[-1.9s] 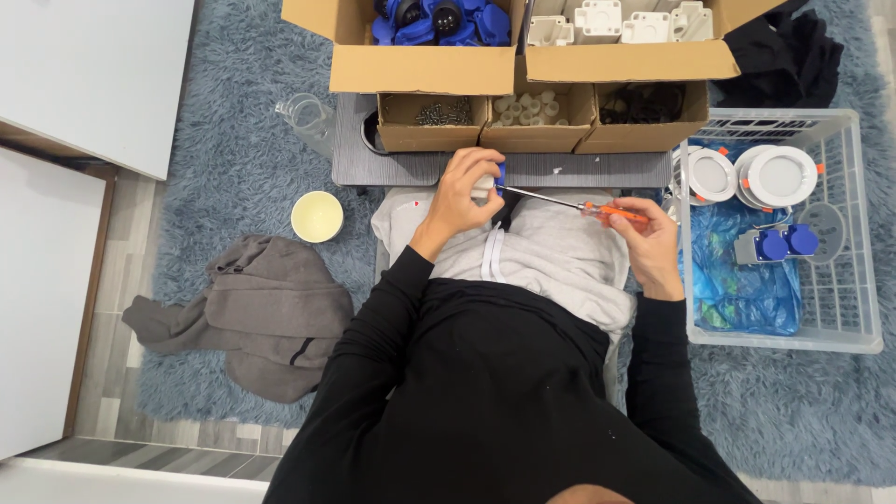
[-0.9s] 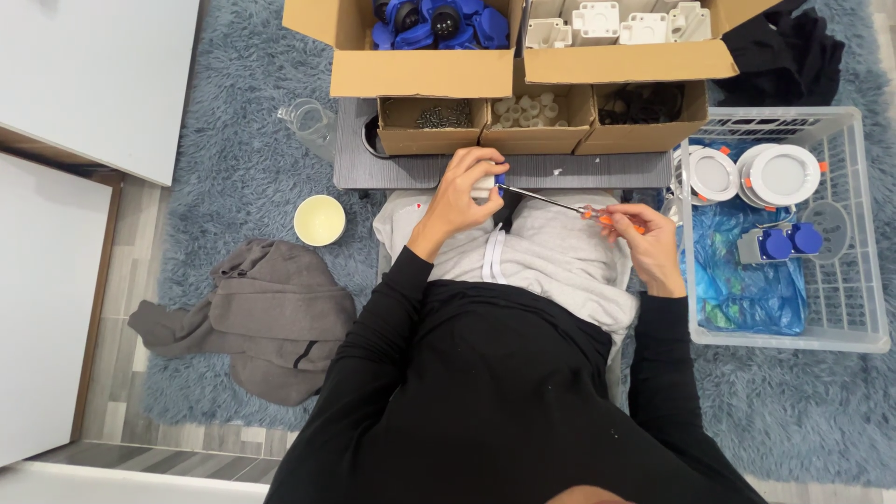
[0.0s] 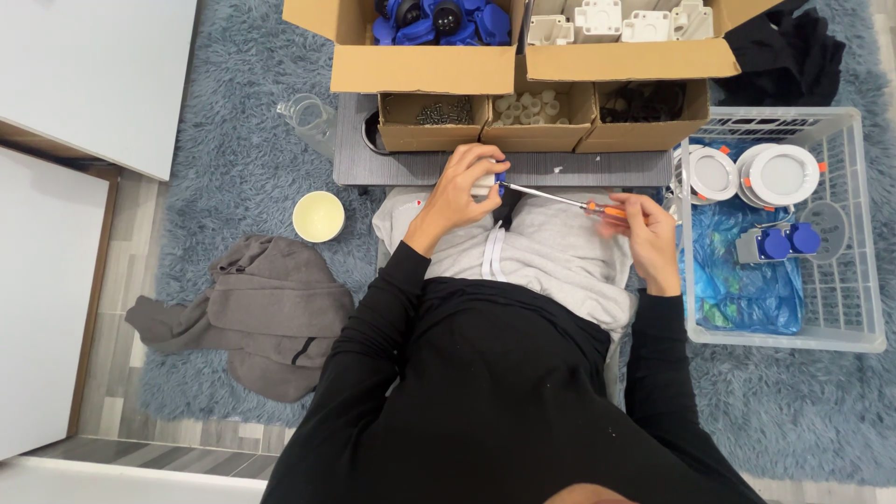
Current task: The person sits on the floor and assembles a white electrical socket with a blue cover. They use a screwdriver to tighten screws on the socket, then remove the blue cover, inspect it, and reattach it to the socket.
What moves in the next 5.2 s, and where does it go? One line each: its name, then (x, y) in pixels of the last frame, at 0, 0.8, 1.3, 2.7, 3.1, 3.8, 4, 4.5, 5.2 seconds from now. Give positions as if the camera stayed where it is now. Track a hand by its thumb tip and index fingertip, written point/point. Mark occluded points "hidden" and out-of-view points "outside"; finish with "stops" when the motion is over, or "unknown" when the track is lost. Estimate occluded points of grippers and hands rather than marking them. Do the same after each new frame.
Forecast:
orange-handled screwdriver: (588, 207) (588, 208) (586, 206) (598, 206) (599, 203) (604, 196) (605, 196) (599, 200) (592, 202)
left hand: (498, 187)/(508, 168) (501, 189)/(506, 170) (499, 188)/(507, 169) (507, 177)/(508, 175) (493, 160)/(490, 159) (500, 189)/(495, 149) (501, 188)/(502, 148) (504, 188)/(501, 178) (501, 185)/(503, 178)
right hand: (628, 202)/(616, 195) (625, 199)/(614, 193) (618, 207)/(614, 199) (633, 208)/(628, 201) (637, 207)/(629, 199) (644, 206)/(639, 191) (648, 202)/(641, 190) (647, 201)/(639, 193) (633, 202)/(626, 193)

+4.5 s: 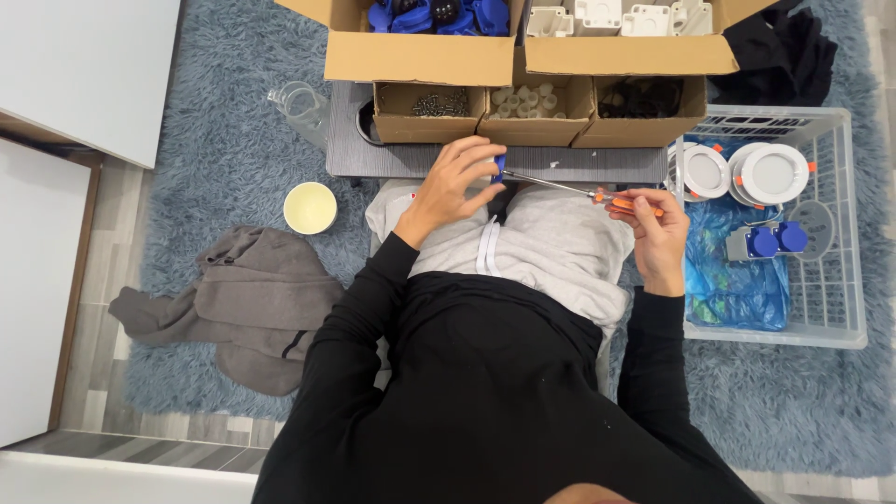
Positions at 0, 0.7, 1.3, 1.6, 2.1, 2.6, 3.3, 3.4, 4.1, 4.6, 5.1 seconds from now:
left hand: (502, 182)/(499, 172) (499, 179)/(501, 171) (495, 178)/(502, 173) (493, 180)/(501, 174) (493, 179)/(500, 174) (499, 179)/(499, 174) (466, 124)/(466, 124) (449, 110)/(446, 111) (496, 189)/(501, 151) (500, 187)/(499, 174) (498, 188)/(499, 176)
right hand: (643, 198)/(635, 190) (629, 199)/(622, 190) (618, 200)/(619, 191) (623, 195)/(611, 192) (618, 198)/(615, 187) (621, 207)/(624, 199) (635, 211)/(634, 200) (634, 213)/(636, 201) (645, 199)/(640, 187) (644, 206)/(640, 199) (633, 209)/(632, 202)

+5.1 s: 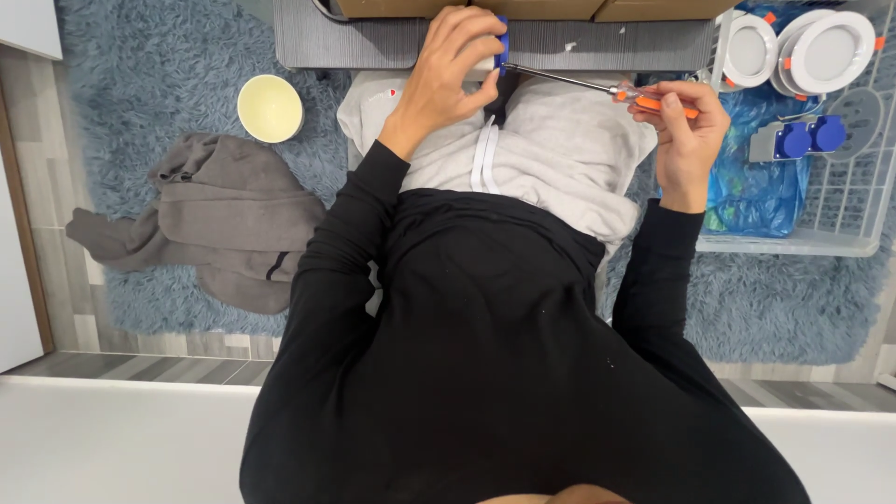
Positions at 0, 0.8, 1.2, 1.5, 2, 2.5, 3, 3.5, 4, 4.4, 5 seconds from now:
orange-handled screwdriver: (619, 92) (534, 141) (536, 144) (536, 145) (546, 130) (546, 130) (546, 130) (529, 155) (596, 155) (588, 153) (581, 168)
white socket housing: (480, 59) (476, 51) (473, 39) (471, 38) (491, 23) stops
blue socket cover with black insert: (501, 49) (500, 49) (489, 33) (485, 29) (520, 112) (512, 117) (512, 137) (500, 130) (460, 106) (462, 120) (449, 125)
left hand: (499, 71)/(502, 55) (494, 84)/(514, 21) (490, 69)/(505, 18) (497, 65)/(508, 20) (532, 142)/(526, 102) (527, 152)/(514, 105) (521, 168)/(514, 120) (508, 131)/(507, 108) (435, 86)/(467, 72) (466, 109)/(479, 93) (460, 101)/(469, 101)
right hand: (668, 98)/(668, 88) (563, 165)/(556, 145) (554, 162)/(545, 145) (547, 154)/(543, 133) (547, 83)/(535, 72) outside (638, 59)/(642, 43) (517, 163)/(529, 148) (590, 167)/(593, 156) (583, 162)/(588, 149) (579, 172)/(585, 159)

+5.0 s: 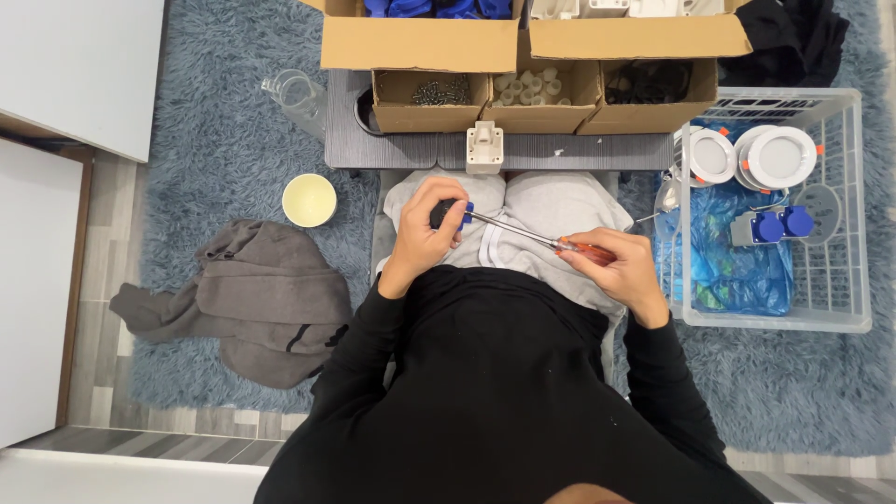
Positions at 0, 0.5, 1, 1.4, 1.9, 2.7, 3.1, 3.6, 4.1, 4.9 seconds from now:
orange-handled screwdriver: (556, 245) (552, 246) (514, 266) (499, 265) (494, 260) (473, 272) (475, 274) (501, 269) (497, 267) (513, 249)
blue socket cover with black insert: (452, 214) (450, 214) (432, 213) (409, 215) (406, 212) (384, 209) (385, 210) (416, 214) (409, 210) (396, 195)
left hand: (461, 198)/(468, 199) (469, 199)/(464, 204) (455, 193)/(446, 207) (430, 192)/(424, 209) (430, 198)/(420, 211) (409, 189)/(400, 207) (410, 190)/(401, 207) (437, 189)/(430, 209) (427, 185)/(421, 210) (416, 177)/(409, 186)
right hand: (562, 254)/(565, 244) (554, 254)/(559, 243) (523, 261)/(521, 277) (504, 271)/(501, 258) (495, 274)/(494, 259) (483, 278)/(467, 275) (478, 285)/(468, 266) (515, 272)/(501, 273) (505, 275)/(492, 267) (519, 263)/(513, 241)

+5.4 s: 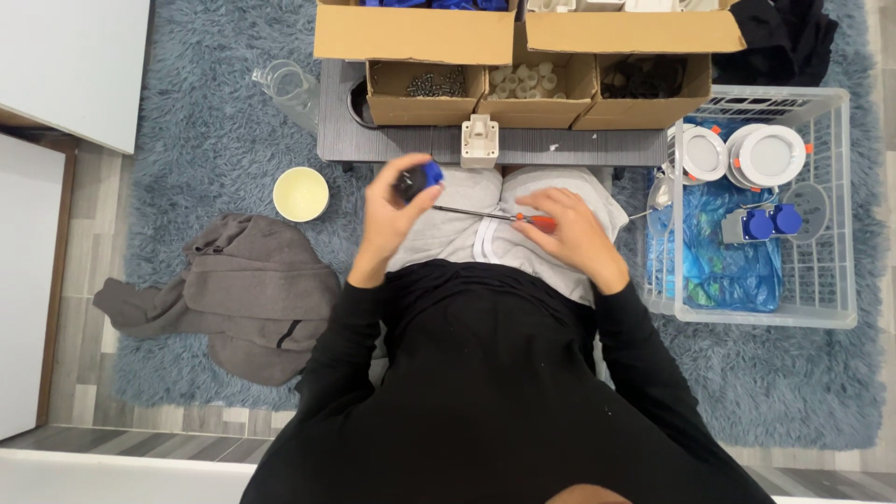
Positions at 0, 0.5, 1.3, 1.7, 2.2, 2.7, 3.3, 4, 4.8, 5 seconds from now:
orange-handled screwdriver: (514, 217) (516, 178) stops
blue socket cover with black insert: (419, 181) (478, 215) (471, 233) (472, 239) (478, 229) (474, 205) (482, 203) (484, 206) (479, 201) (478, 202)
left hand: (442, 188)/(432, 156) (463, 193)/(486, 196) (453, 191)/(473, 215) (461, 200)/(479, 230) (466, 196)/(487, 214) (480, 210)/(480, 189) (490, 237)/(484, 181) (491, 231)/(484, 182) (484, 220)/(478, 178) (476, 209)/(479, 181)
right hand: (516, 227)/(513, 204) (462, 239)/(478, 183) (462, 269)/(474, 212) (507, 253)/(480, 228) (460, 252)/(479, 204) (461, 235)/(485, 188) (482, 217)/(491, 186) (491, 210)/(491, 185) (486, 213)/(490, 184) (482, 219)/(487, 188)

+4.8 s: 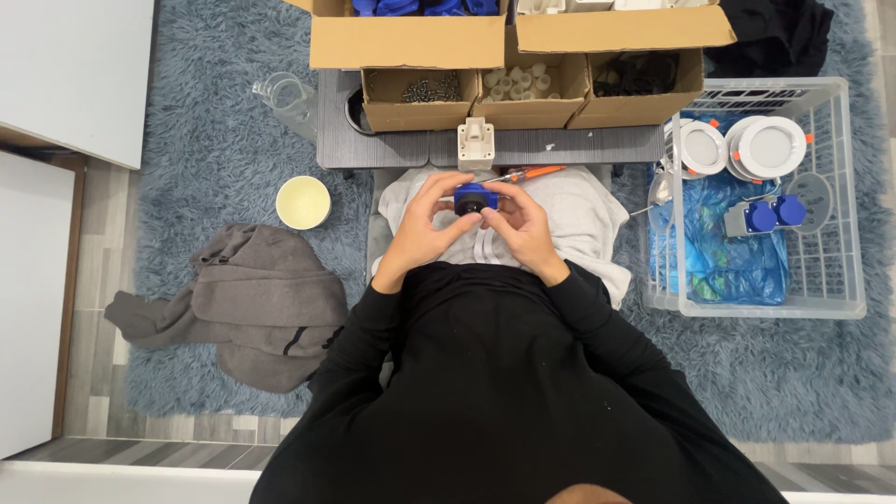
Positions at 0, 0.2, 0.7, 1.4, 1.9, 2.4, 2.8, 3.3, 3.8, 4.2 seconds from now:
blue socket cover with black insert: (475, 200) (473, 200) (474, 204) (486, 216) (491, 224) stops
left hand: (479, 219)/(472, 177) (471, 208)/(473, 180) (481, 225)/(472, 179) (489, 230)/(487, 201) (496, 235)/(495, 205) stops
right hand: (483, 212)/(485, 183) (478, 217)/(482, 186) (486, 209)/(486, 179) (592, 397)/(539, 415) (649, 452)/(620, 484) (665, 451)/(634, 471) (672, 440)/(651, 434) (663, 446)/(632, 480) (661, 439)/(622, 485) (673, 449)/(634, 494)

